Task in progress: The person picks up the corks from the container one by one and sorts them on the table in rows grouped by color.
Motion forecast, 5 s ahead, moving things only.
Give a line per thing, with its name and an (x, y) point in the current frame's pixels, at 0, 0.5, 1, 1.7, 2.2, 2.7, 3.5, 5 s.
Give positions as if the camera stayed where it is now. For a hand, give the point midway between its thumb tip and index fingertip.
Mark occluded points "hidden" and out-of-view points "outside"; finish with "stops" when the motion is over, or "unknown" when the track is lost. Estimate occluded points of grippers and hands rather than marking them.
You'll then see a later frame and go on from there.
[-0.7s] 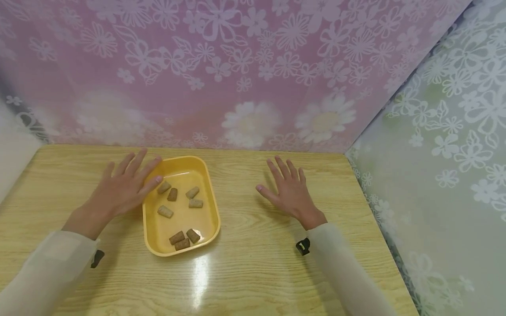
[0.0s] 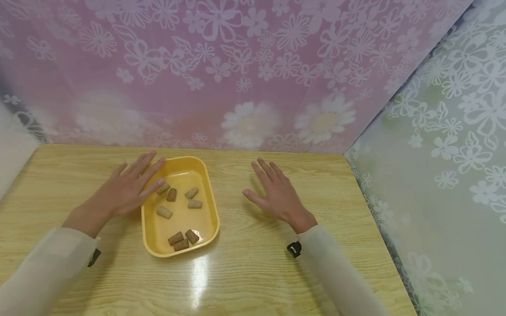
light tan cork: (195, 205) (195, 205) (195, 205) (195, 205) (195, 205) (191, 203) hidden (219, 189)
right hand: (254, 176) (242, 178) (225, 185) (203, 192) (199, 200) (194, 201) (196, 201) (225, 191)

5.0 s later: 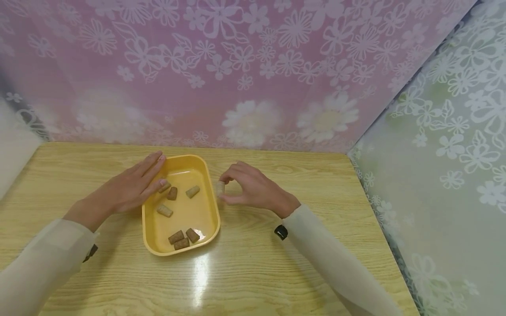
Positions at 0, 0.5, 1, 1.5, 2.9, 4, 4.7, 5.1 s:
light tan cork: (220, 189) (235, 192) (239, 199) (240, 201) (240, 200) hidden hidden hidden
right hand: (226, 191) (242, 194) (245, 199) (245, 202) (244, 199) (205, 193) (186, 204) (178, 207)

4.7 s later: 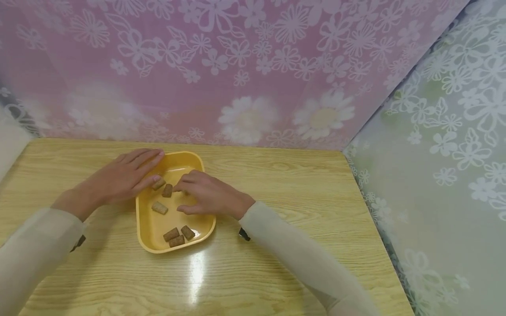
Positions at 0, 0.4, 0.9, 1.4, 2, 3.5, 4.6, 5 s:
light tan cork: (160, 208) (160, 208) (160, 208) (159, 209) (166, 212) (222, 182) (249, 195) (248, 197)
right hand: (181, 201) (173, 204) (166, 204) (165, 209) (172, 210) (228, 185) (254, 195) (254, 199)

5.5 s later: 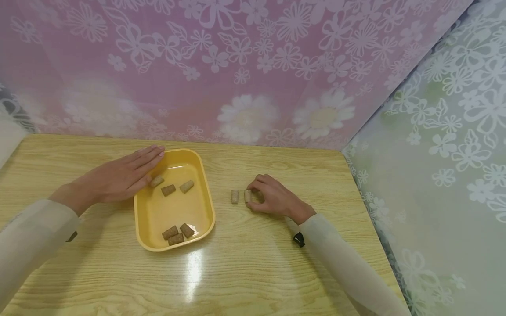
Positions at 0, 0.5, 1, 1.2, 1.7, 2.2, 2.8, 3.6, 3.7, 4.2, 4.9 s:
right hand: (253, 198) (252, 198) (251, 198) (253, 198) (254, 198) (255, 198) (254, 198) (250, 183) (247, 181) (228, 174) (197, 180)

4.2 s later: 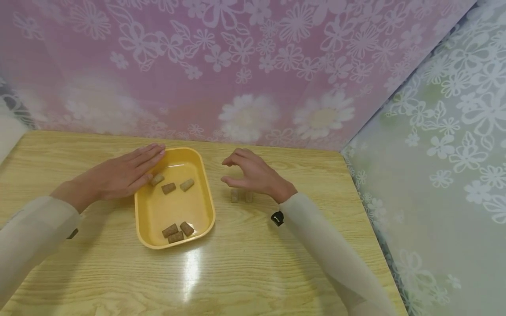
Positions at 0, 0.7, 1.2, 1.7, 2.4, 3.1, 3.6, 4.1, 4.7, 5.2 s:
light tan cork: (187, 184) (187, 184) (187, 184) (185, 186) (181, 193) (184, 194) (202, 181) (234, 175) (259, 185) (260, 193)
right hand: (229, 173) (198, 179) (192, 183) (191, 184) (187, 194) (191, 196) (208, 184) (239, 179) (263, 188) (265, 195)

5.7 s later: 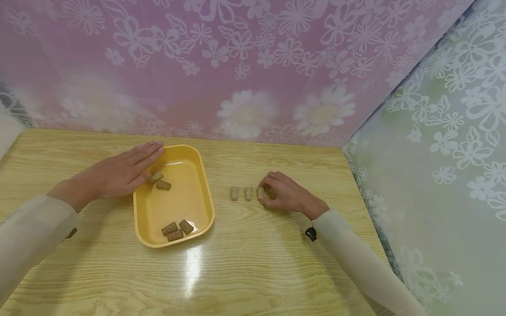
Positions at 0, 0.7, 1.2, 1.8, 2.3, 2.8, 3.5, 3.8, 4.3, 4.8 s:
right hand: (265, 195) (266, 195) (266, 195) (266, 196) (266, 194) (257, 182) (221, 176) (202, 179) (184, 183) (172, 184)

